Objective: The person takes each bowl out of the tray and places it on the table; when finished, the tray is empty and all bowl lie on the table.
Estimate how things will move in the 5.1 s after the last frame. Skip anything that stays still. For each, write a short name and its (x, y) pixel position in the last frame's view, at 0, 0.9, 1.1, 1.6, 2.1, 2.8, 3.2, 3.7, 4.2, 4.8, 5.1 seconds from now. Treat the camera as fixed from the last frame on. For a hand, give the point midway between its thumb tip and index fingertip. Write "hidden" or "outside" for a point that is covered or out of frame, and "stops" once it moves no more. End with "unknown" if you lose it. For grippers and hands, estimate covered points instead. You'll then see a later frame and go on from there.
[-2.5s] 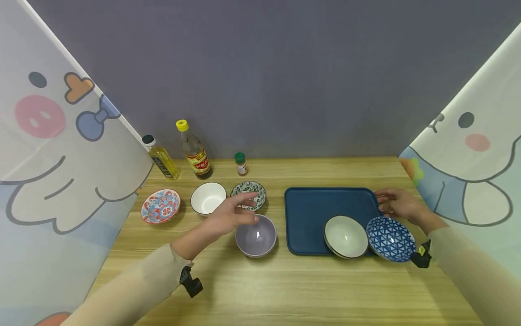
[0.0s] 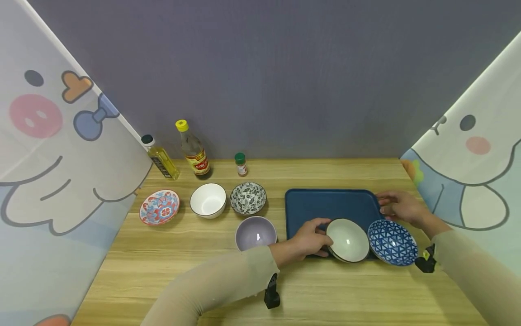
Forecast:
pale green bowl with dark rim: (347, 240) (344, 236) (337, 232) (307, 222) (263, 217) (225, 229) (216, 236) (211, 241) stops
left hand: (336, 236) (331, 230) (324, 225) (291, 216) (243, 213) (205, 228) (196, 234) (192, 241) stops

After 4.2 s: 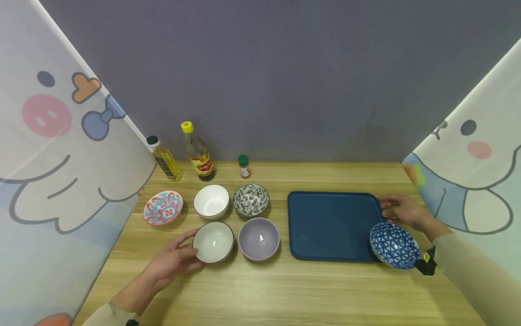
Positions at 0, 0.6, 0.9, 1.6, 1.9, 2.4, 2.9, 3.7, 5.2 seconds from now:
left hand: (194, 244) (194, 243) (193, 244) (191, 222) (223, 213) (290, 210) (339, 228) (373, 242) (381, 241)

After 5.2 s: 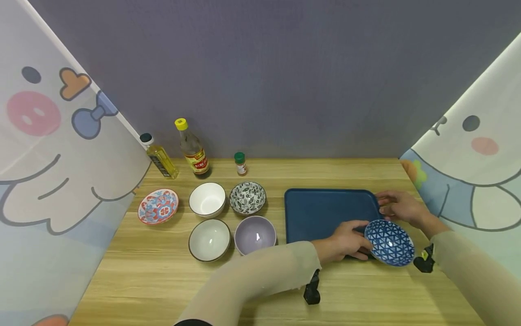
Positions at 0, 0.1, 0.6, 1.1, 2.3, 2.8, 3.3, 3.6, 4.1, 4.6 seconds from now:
blue triangle-patterned bowl: (389, 243) (388, 243) (382, 243) (375, 239) (333, 210) (293, 203) (244, 204) (217, 209) (185, 217) (161, 231)
left hand: (378, 240) (378, 240) (371, 239) (362, 235) (316, 205) (273, 198) (224, 202) (195, 210) (159, 222) (136, 237)

